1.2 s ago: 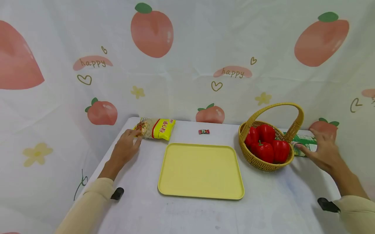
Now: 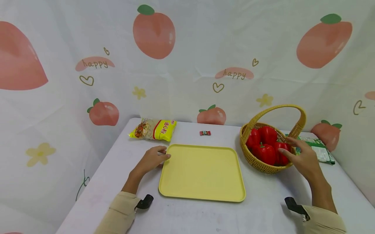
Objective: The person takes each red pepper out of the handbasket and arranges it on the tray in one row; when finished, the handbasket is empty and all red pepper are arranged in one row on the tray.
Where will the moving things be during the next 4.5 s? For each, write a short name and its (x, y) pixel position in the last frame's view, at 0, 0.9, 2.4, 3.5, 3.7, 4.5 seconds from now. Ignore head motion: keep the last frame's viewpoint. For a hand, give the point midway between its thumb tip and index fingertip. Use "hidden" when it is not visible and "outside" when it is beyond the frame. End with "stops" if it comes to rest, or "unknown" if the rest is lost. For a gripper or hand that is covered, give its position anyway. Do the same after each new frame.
red bell pepper: (282, 153) (282, 153) (285, 146) (239, 147) (229, 148) (200, 150)
right hand: (283, 143) (283, 147) (288, 140) (240, 146) (230, 147) (199, 149)

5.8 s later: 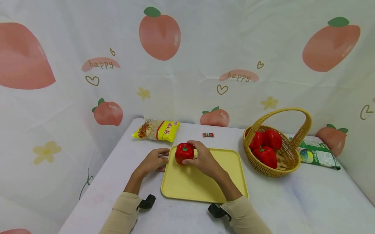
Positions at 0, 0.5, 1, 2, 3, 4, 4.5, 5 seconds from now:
right hand: (183, 153) (181, 153) (180, 152) (191, 147) (244, 137) (266, 146) (263, 150) (262, 151)

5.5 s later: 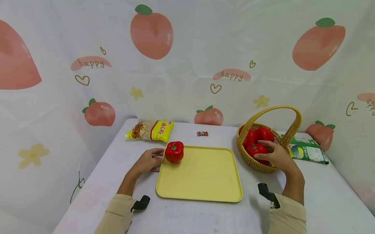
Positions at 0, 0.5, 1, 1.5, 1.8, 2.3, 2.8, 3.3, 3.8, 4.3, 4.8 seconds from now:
red bell pepper: (257, 153) (258, 153) (261, 148) (261, 143) (247, 143) (225, 145) (209, 148) (203, 148) (195, 152) stops
right hand: (256, 149) (258, 148) (263, 142) (261, 138) (249, 138) (226, 142) (210, 146) (202, 146) (194, 151) stops

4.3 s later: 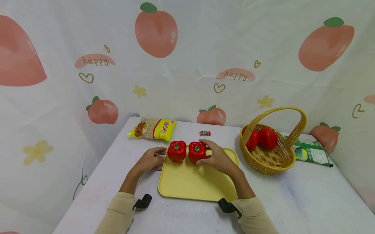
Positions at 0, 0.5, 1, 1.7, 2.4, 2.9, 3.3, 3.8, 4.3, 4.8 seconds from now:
right hand: (196, 152) (197, 151) (196, 151) (200, 148) (231, 136) (257, 134) (267, 130) (267, 126) (266, 127) (265, 131)

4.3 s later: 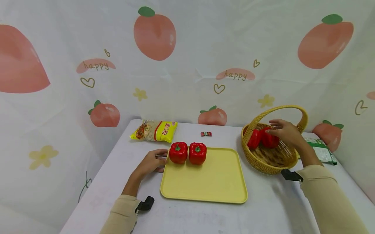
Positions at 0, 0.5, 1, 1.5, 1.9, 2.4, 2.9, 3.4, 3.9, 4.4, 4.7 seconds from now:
red bell pepper: (270, 138) (269, 138) (269, 140) (270, 142) (273, 142) (275, 143) (265, 144) (244, 147) (226, 150) (219, 151) (219, 152)
right hand: (267, 127) (266, 131) (265, 134) (267, 137) (271, 138) (278, 143) (270, 147) (247, 148) (228, 151) (221, 151) (220, 152)

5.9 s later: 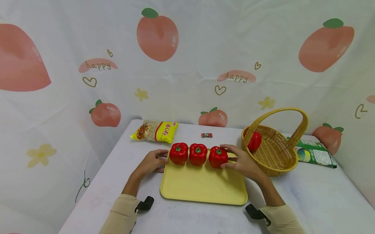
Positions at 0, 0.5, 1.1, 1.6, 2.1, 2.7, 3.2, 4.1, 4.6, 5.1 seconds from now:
right hand: (219, 156) (220, 157) (220, 156) (226, 153) (250, 152) (268, 139) (266, 131) (255, 134) stops

